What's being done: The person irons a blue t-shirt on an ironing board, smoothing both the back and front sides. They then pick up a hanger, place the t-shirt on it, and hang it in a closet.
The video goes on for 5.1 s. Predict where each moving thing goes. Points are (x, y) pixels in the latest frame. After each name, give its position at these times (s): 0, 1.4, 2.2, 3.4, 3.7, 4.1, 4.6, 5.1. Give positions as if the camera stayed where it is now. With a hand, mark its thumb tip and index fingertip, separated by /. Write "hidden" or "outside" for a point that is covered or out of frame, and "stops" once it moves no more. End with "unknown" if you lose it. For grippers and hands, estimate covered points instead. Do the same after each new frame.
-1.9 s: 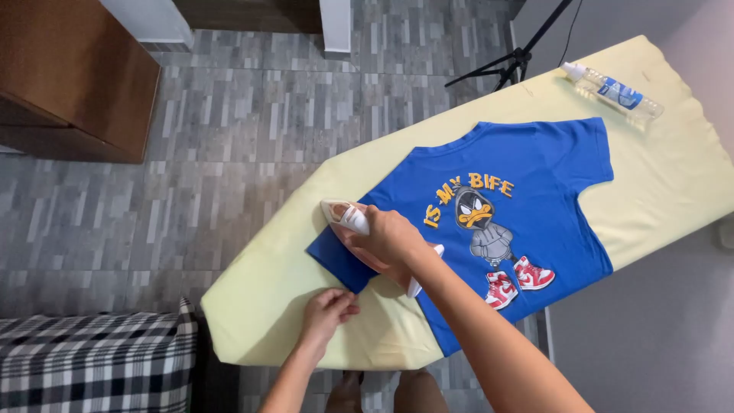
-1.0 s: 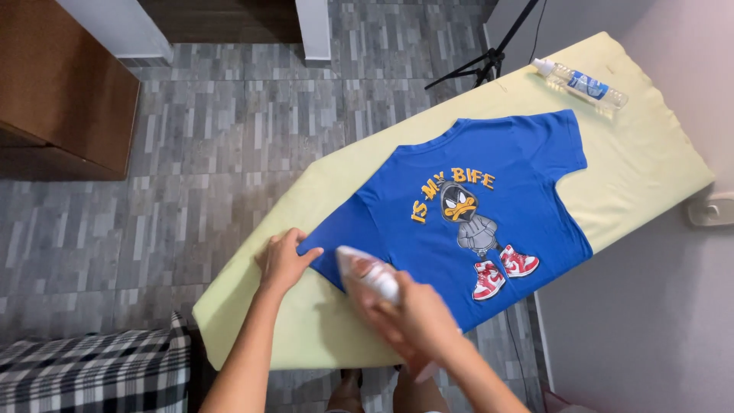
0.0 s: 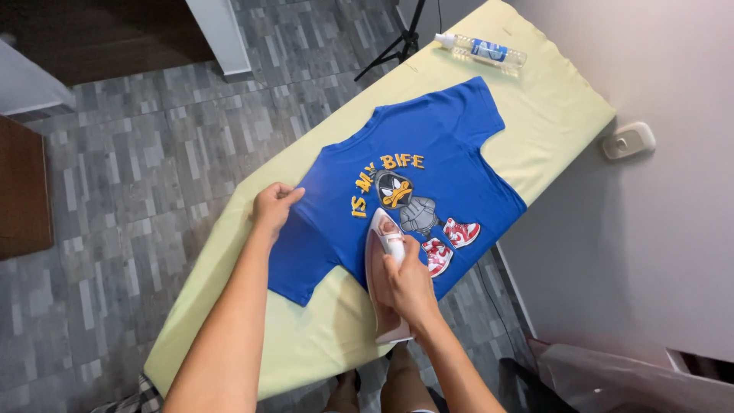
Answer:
blue t-shirt: (407, 201) (445, 190) (446, 193) (437, 190) (442, 192) (439, 196) stops
white and pink steam iron: (390, 273) (476, 198) (462, 194) (471, 182) (509, 208) (465, 192) (476, 194) (498, 191)
left hand: (303, 191)/(296, 192) (364, 241)/(344, 253) (362, 243)/(340, 257) (359, 243)/(341, 255) (367, 241)/(353, 249) (357, 251)/(354, 256) stops
right hand: (385, 256)/(400, 241) (482, 192)/(496, 178) (471, 186)/(484, 175) (475, 159)/(496, 160) (524, 201)/(537, 190) (473, 190)/(483, 171) (494, 200)/(493, 178) (509, 191)/(521, 175)

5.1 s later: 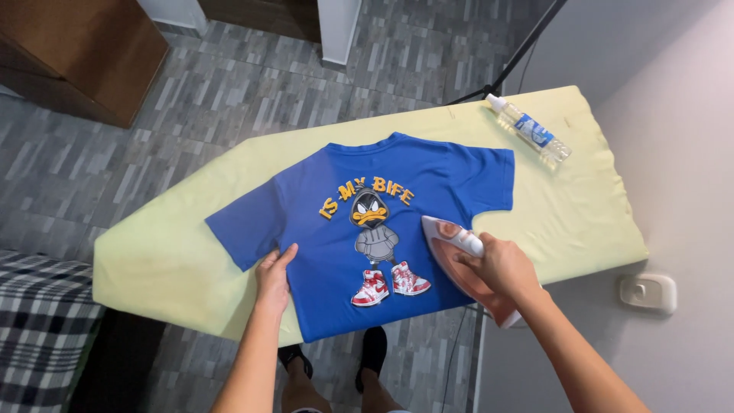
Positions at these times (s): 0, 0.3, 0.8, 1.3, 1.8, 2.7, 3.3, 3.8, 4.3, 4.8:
blue t-shirt: (374, 229) (374, 227) (370, 229) (371, 229) (373, 226) (363, 174) (361, 180) (362, 196) (366, 212) (362, 208)
white and pink steam iron: (468, 264) (516, 290) (592, 180) (579, 225) (584, 229) stops
left hand: (297, 242)/(293, 245) (298, 242)/(292, 244) (296, 242)/(291, 246) (298, 241)/(293, 245) (303, 231)/(302, 233) (280, 116)/(279, 123) (267, 118)/(249, 126) (293, 204)/(276, 196) (310, 312)/(307, 317) (301, 313)/(293, 328)
right hand: (454, 260)/(480, 254) (501, 280)/(529, 286) (591, 184)/(615, 197) (568, 234)/(589, 243) (473, 242)/(490, 242) (446, 103)/(438, 107) (436, 96)/(440, 101) (435, 183)/(441, 185) (479, 263)/(470, 255) (485, 259)/(493, 271)

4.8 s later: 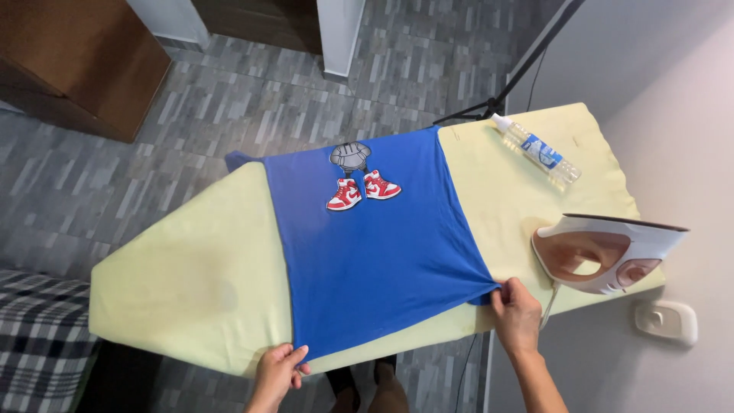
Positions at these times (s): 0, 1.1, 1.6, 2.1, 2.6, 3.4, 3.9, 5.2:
white and pink steam iron: (602, 255) (602, 255) (602, 255) (601, 244) (384, 287) (317, 267) (323, 272) (345, 281)
left hand: (307, 347)/(299, 363) (407, 254)/(398, 222) (370, 336)/(358, 301) (293, 289)/(277, 286) (282, 175)/(260, 176) (273, 174)/(259, 171) (273, 175)/(260, 172) (289, 209)/(263, 211)
right hand: (499, 290)/(509, 304) (426, 247)/(446, 215) (509, 318)/(525, 290) (583, 263)/(605, 262) (385, 280)/(401, 283) (292, 249)/(310, 255) (293, 254)/(316, 258) (318, 269)/(338, 262)

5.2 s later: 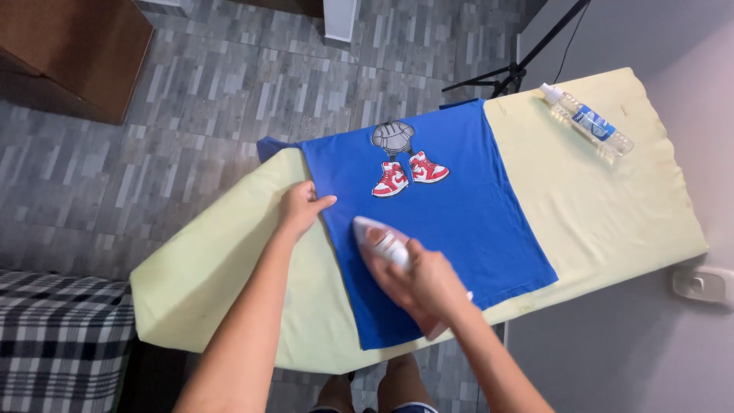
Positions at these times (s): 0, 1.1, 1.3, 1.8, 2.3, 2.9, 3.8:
white and pink steam iron: (401, 272) (448, 246) (437, 248) (513, 239) (488, 203) (521, 235) (486, 170)
left hand: (335, 199)/(310, 202) (339, 203)/(324, 228) stops
right hand: (392, 267)/(407, 257) (434, 236)/(456, 237) (424, 244)/(443, 236) (516, 221)/(538, 233) (482, 178)/(503, 189) (523, 213)/(542, 226) (483, 139)/(501, 150)

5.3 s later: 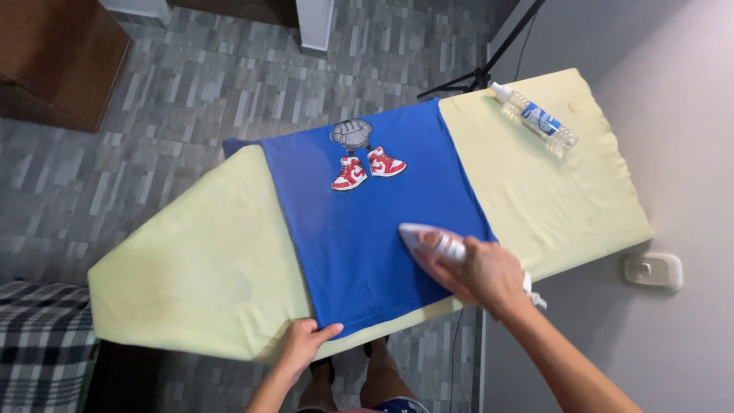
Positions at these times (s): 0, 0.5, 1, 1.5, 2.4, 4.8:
blue t-shirt: (376, 212) (378, 212) (377, 212) (380, 212) (386, 208) (408, 63)
white and pink steam iron: (456, 262) (370, 255) (390, 295) (342, 279) (598, 175) (634, 228)
left hand: (342, 326)/(308, 337) (321, 321)/(319, 320) (327, 292)/(305, 303) (326, 334)/(318, 335) (345, 307)/(333, 327) unknown
right hand: (432, 263)/(465, 257) (334, 267)/(375, 259) (363, 297)/(396, 297) (310, 275)/(340, 273) (564, 183)/(566, 185) outside

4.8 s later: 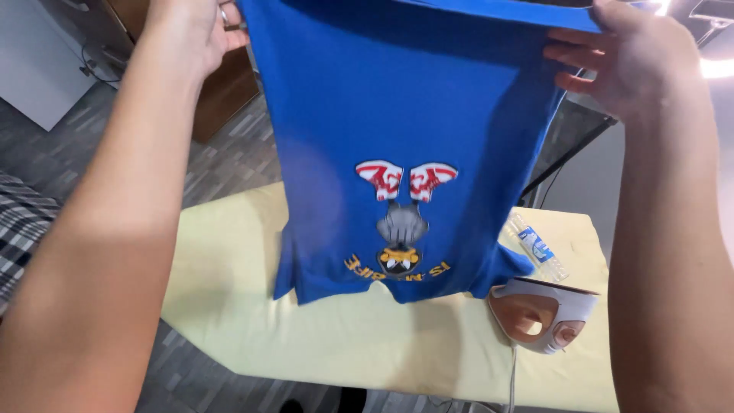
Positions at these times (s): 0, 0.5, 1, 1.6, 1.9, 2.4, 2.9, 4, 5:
blue t-shirt: (401, 161) (410, 244) (355, 322) (356, 294) (351, 306) (347, 300) (357, 294) (356, 307) (350, 300)
white and pink steam iron: (542, 314) (542, 314) (542, 314) (542, 314) (542, 314) (582, 309) (592, 307) (494, 234) (488, 241)
right hand: outside/(571, 12) (664, 358)/(662, 330) outside (437, 368)/(442, 373) (509, 364)/(543, 376) (569, 339)/(577, 340) (549, 329)/(573, 347) (450, 247)/(474, 249) (454, 254)/(475, 252)

